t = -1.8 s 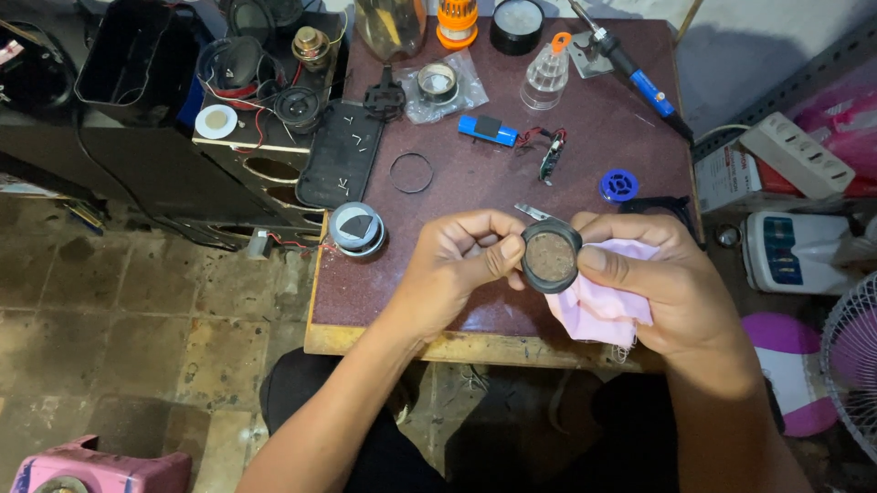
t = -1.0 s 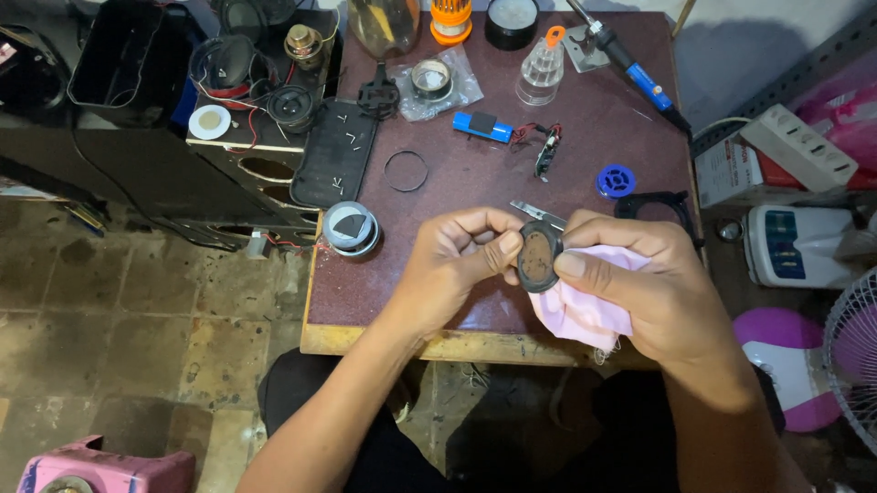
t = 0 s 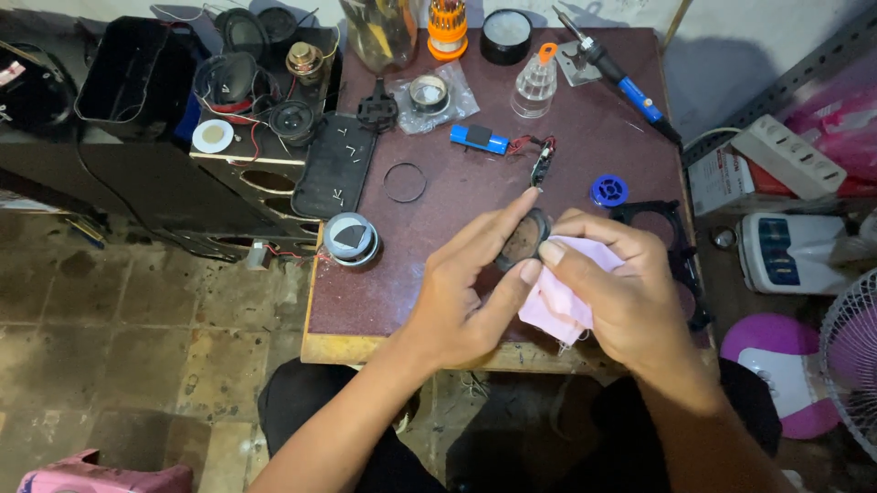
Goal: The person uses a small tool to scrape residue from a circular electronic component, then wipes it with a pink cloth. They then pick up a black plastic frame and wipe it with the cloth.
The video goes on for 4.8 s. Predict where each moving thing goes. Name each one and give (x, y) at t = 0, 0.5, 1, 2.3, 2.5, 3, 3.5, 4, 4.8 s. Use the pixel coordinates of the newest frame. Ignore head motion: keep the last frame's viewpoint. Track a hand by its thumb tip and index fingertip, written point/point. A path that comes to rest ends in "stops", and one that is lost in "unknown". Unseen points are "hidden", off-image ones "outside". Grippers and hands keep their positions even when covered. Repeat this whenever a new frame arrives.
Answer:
round black speaker diaphragm: (522, 240) (503, 226) (510, 232) (512, 245) (529, 249) (514, 248) (530, 270) (534, 270) (533, 238)
pink cloth: (565, 290) (560, 281) (528, 255) (554, 285) (560, 273) (583, 236) (555, 301) (580, 290) (573, 266)
left hand: (534, 266)/(531, 193) (515, 253)/(509, 182) (488, 257)/(513, 189) (485, 248)/(511, 190) (505, 274)/(502, 186) (478, 256)/(510, 259) (511, 283)/(526, 284) (495, 297)/(529, 283) (514, 237)/(511, 228)
right hand: (543, 249)/(553, 266) (558, 245)/(550, 235) (542, 269)/(518, 256) (533, 253)/(534, 237) (546, 241)/(547, 230) (574, 221)/(571, 205) (548, 262)/(553, 283) (577, 250)/(560, 242) (571, 224)/(566, 222)

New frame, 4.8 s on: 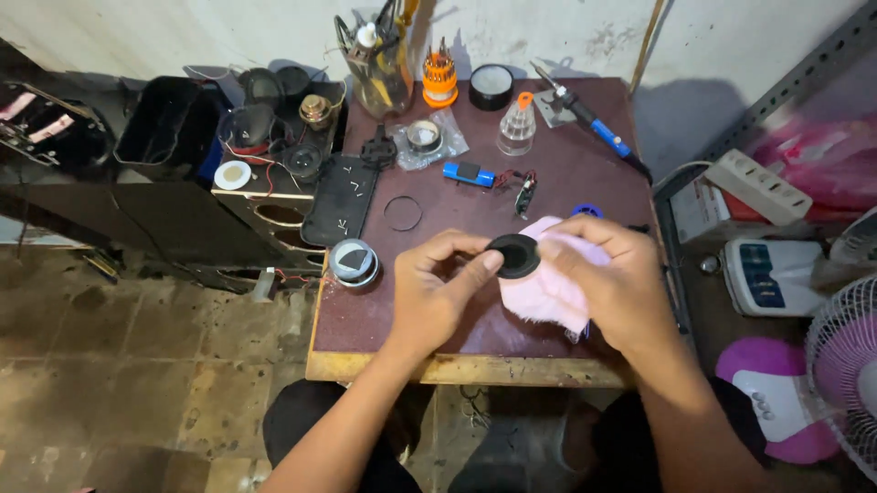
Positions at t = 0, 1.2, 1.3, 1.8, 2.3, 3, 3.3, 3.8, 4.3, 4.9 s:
round black speaker diaphragm: (513, 256) (511, 248) (509, 245) (490, 251) (485, 268) (500, 265) (502, 264) (522, 271) (536, 268) (523, 259)
pink cloth: (548, 281) (546, 282) (546, 279) (568, 254) (578, 250) (579, 297) (557, 307) (572, 308) (585, 309) (574, 305)
left hand: (495, 256)/(493, 248) (483, 240)/(489, 235) (472, 233)/(479, 234) (475, 239)/(473, 242) (495, 270)/(477, 236) (499, 259)/(502, 257) (483, 245)/(498, 243) (495, 252)/(481, 285) (452, 228)/(475, 241) (502, 254)/(511, 256)
right hand: (545, 244)/(541, 243) (533, 249)/(531, 242) (532, 249)/(531, 241) (576, 222)/(574, 218) (594, 211)/(594, 209) (561, 247)/(577, 267) (531, 275)/(528, 262) (544, 268)/(550, 279) (556, 265)/(566, 277) (546, 256)/(542, 259)

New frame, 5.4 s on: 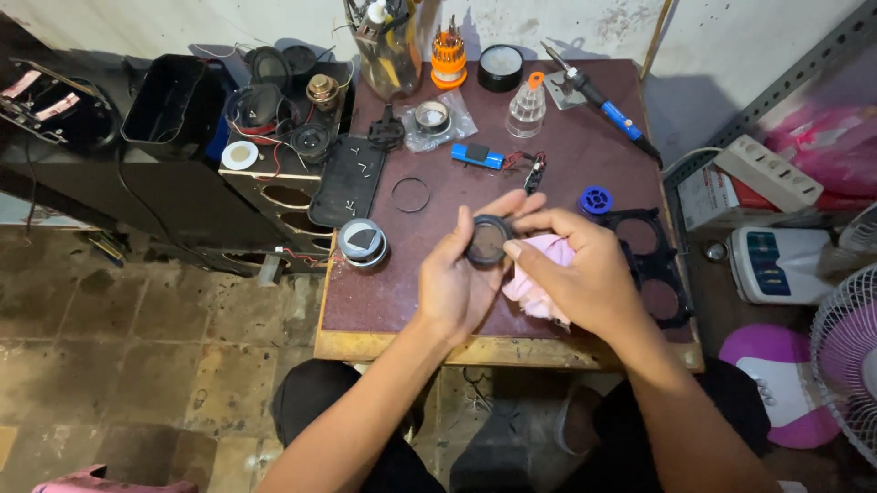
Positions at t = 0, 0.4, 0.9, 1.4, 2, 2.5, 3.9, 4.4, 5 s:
round black speaker diaphragm: (486, 241) (497, 244) (486, 231) (490, 244) (472, 236) (513, 230) (515, 228) (509, 233) (515, 235)
pink cloth: (539, 278) (528, 253) (482, 265) (498, 258) (498, 283) (540, 266) (542, 263) (530, 274) (540, 270)
left hand: (463, 206)/(520, 189) (472, 216)/(524, 203) (468, 211)/(513, 193) (474, 217)/(521, 204) (439, 206)/(493, 192) (496, 218)/(500, 187) (507, 235)/(511, 233) (502, 229)/(501, 231) (518, 234)/(512, 234)
right hand: (518, 246)/(514, 225) (519, 232)/(516, 222) (495, 255)/(480, 252) (502, 255)/(489, 249) (490, 279)/(479, 268) (527, 236)/(521, 226) (546, 239)/(533, 223) (533, 238)/(527, 223) (538, 244)/(530, 231)

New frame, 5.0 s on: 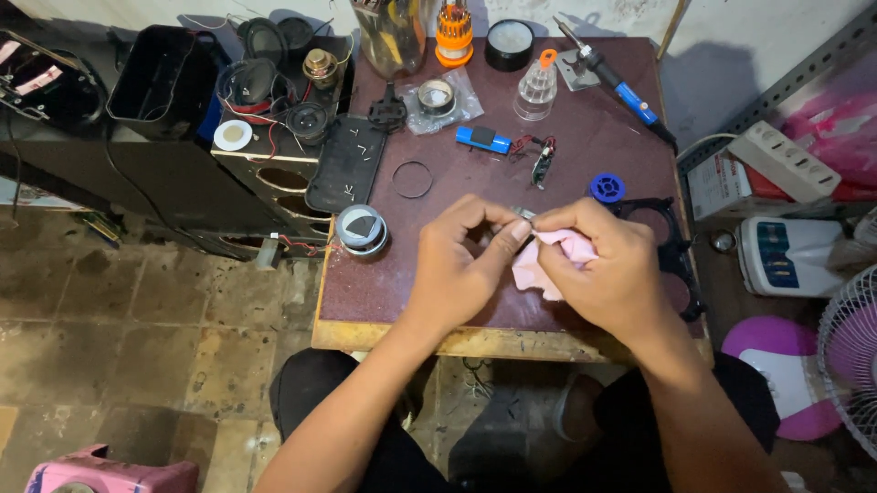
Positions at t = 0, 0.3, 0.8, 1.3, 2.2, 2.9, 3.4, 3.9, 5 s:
round black speaker diaphragm: (523, 225) (510, 224) (487, 215) (522, 224) (495, 217) (501, 206) (491, 200) (497, 200) (528, 203)
pink cloth: (548, 262) (532, 269) (510, 278) (559, 258) (520, 265) (540, 258) (558, 280) (550, 282) (546, 289)
left hand: (526, 223)/(520, 224) (501, 210)/(501, 216) (473, 193)/(477, 200) (517, 222)/(517, 225) (486, 205)/(489, 200) (482, 201)/(499, 200) (469, 191)/(488, 192) (478, 190)/(496, 190) (510, 213)/(511, 189)
right hand: (547, 235)/(540, 221) (536, 231)/(533, 215) (503, 230)/(506, 206) (545, 217)/(544, 200) (520, 227)/(525, 216) (528, 238)/(511, 241) (548, 245)/(534, 224) (544, 259)/(529, 243) (551, 216)/(543, 211)

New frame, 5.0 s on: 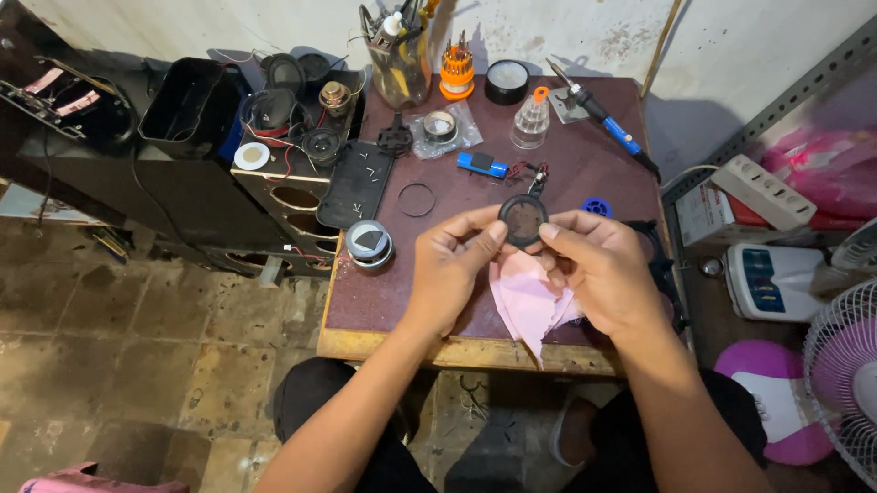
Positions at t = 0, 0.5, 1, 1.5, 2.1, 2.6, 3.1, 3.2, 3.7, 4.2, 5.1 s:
round black speaker diaphragm: (522, 220) (518, 219) (653, 170) (648, 208) (650, 315) (681, 306) (702, 272) (676, 272) (630, 257) (512, 323) (511, 290)
pink cloth: (534, 299) (534, 299) (534, 299) (570, 294) (536, 284) (546, 281) (549, 300) stops
black plastic frame with two round holes: (660, 274) (660, 274) (660, 274) (660, 274) (654, 266) (677, 243) (621, 217) (589, 221) (550, 238) (499, 242) (505, 245)
left hand: (505, 229)/(506, 208) (488, 221)/(505, 207) (498, 230)/(495, 207) (558, 317)/(554, 289) (524, 258)/(511, 241) (511, 301)/(533, 284) (557, 292)/(549, 235) (542, 268)/(516, 208) (499, 237)/(482, 185) (464, 210)/(518, 201) (463, 215)/(538, 212)
right hand: (543, 233)/(536, 228) (540, 233)/(537, 227) (672, 176)/(679, 181) (663, 199)/(670, 195) (643, 331)/(644, 312) (677, 284)/(668, 277) (708, 246)/(691, 239) (681, 244)/(663, 238) (641, 229)/(617, 228) (509, 316)/(508, 302) (537, 315)/(532, 311)

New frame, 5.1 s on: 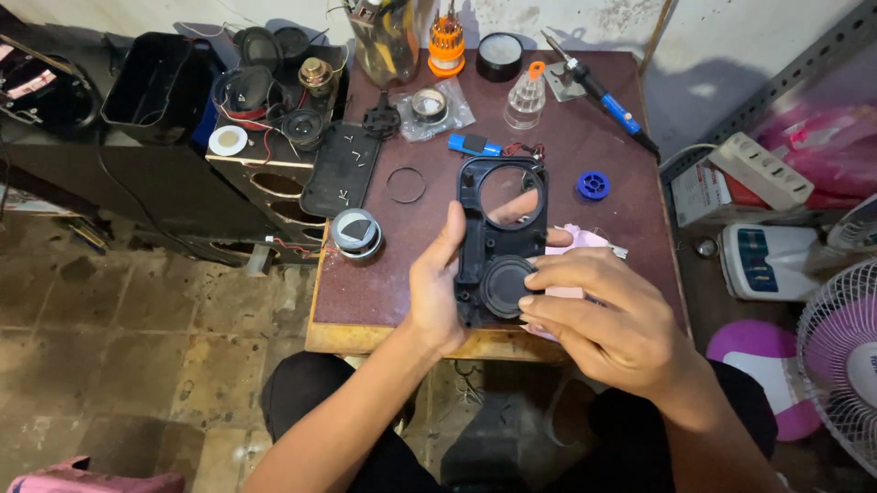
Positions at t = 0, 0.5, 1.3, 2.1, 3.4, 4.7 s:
round black speaker diaphragm: (508, 286) (508, 289) (515, 282) (520, 304) (519, 298) (503, 284)
right hand: (536, 312)/(530, 309) (522, 323)/(522, 311) (542, 264)/(543, 268) (543, 289)/(546, 287) (540, 276)/(542, 272) (492, 321)/(502, 287)

